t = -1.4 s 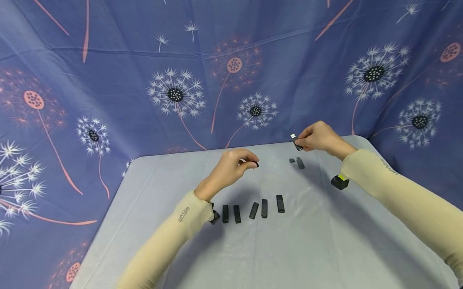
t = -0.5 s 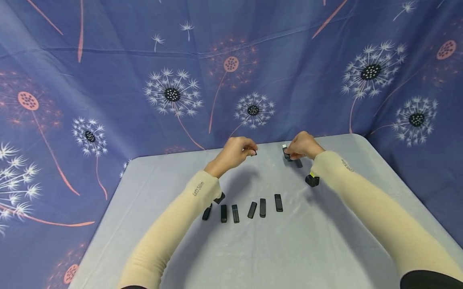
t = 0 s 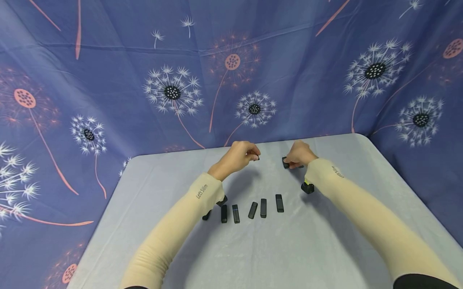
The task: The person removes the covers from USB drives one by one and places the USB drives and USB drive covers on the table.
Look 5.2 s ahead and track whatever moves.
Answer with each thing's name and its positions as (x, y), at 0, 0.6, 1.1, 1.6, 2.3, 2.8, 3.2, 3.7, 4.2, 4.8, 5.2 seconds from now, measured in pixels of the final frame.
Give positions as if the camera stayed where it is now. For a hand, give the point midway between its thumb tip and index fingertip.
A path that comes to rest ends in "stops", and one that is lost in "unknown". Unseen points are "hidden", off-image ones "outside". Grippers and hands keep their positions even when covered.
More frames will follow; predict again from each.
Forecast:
black USB cap: (258, 158) (260, 164) (270, 167) (273, 166) (278, 158) stops
left hand: (264, 158) (268, 163) (277, 166) (279, 164) (285, 156) (286, 156) (286, 156) (285, 154) (276, 157) (266, 174) (255, 182)
right hand: (292, 161) (294, 159) (293, 163) (291, 165) (294, 164) (293, 164) (294, 165) (304, 152) (307, 158) (303, 179) (305, 183)

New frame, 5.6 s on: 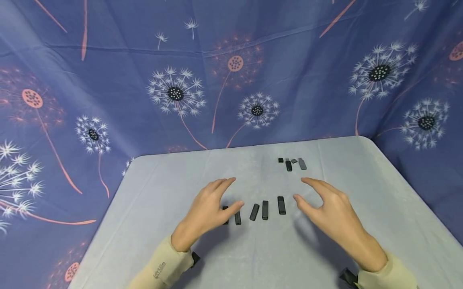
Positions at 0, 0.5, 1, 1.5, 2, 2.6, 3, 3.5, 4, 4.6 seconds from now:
black USB drive: (281, 207) (281, 207) (281, 207) (281, 206) (280, 206) (279, 208) (278, 209) (289, 212) (284, 211) (270, 215)
black USB cap: (281, 198) (281, 198) (281, 198) (281, 198) (280, 198) (275, 203) (274, 205) (283, 208) (278, 207) (264, 212)
left hand: (244, 191) (237, 196) (249, 202) (257, 205) (255, 204) (248, 205) (242, 209) (245, 208) (250, 210) (265, 215)
right hand: (305, 188) (299, 193) (293, 206) (289, 207) (287, 210) (286, 215) (285, 216) (297, 219) (293, 219) (277, 223)

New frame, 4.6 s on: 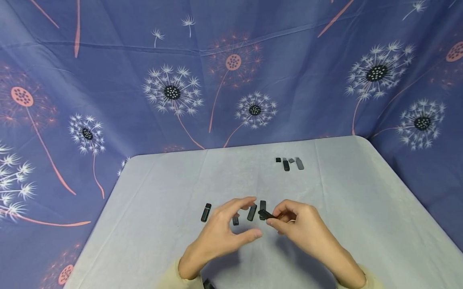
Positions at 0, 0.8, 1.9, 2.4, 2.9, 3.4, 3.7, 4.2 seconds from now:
black USB drive: (268, 216) (258, 219) (280, 224) (281, 211) (282, 189) (285, 163) (281, 153) (274, 158)
black USB cap: (262, 213) (250, 215) (215, 198) (230, 200) (240, 201) stops
left hand: (264, 216) (265, 222) (223, 198) (238, 200) (247, 203) stops
right hand: (275, 224) (261, 227) (285, 236) (287, 219) (289, 193) (290, 163) (287, 153) (279, 157)

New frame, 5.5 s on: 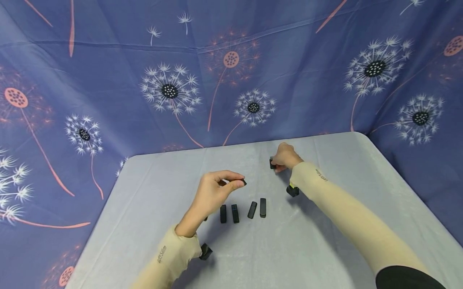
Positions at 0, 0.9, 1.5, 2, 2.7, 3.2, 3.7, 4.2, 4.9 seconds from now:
black USB cap: (244, 182) (255, 159) (263, 158) stops
left hand: (249, 183) (262, 158) (268, 158) (270, 158) (273, 156) (271, 155) (260, 160) (248, 170) (239, 192)
right hand: (280, 161) (291, 157) (297, 153) (295, 155) (297, 158) (296, 157) (297, 162) (281, 170) (269, 194)

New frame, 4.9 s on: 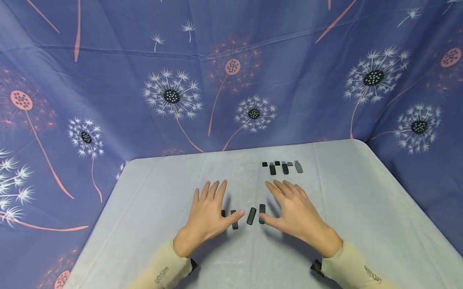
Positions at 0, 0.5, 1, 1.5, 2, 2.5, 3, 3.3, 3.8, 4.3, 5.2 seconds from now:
black USB drive: (262, 214) (262, 214) (262, 214) (262, 214) (262, 214) (261, 212) (265, 209) (264, 205) (261, 207) (257, 212) (258, 217)
black USB cap: (263, 206) (263, 206) (263, 206) (262, 207) (262, 206) (261, 205) (261, 204) (261, 199) (257, 201) (250, 209) (247, 213)
left hand: (238, 196) (239, 205) (240, 213) (231, 222) (228, 224) (230, 222) (238, 217) (242, 216) (249, 209) (257, 206) (257, 217)
right hand: (268, 200) (273, 202) (273, 210) (269, 218) (268, 220) (267, 220) (271, 216) (268, 209) (264, 213) (257, 217) (251, 223)

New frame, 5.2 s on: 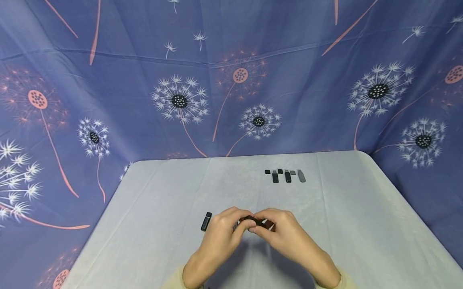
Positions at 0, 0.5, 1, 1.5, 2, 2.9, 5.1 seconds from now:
right hand: (254, 229) (252, 229) (251, 231) (252, 235) (252, 237) (254, 238) unknown

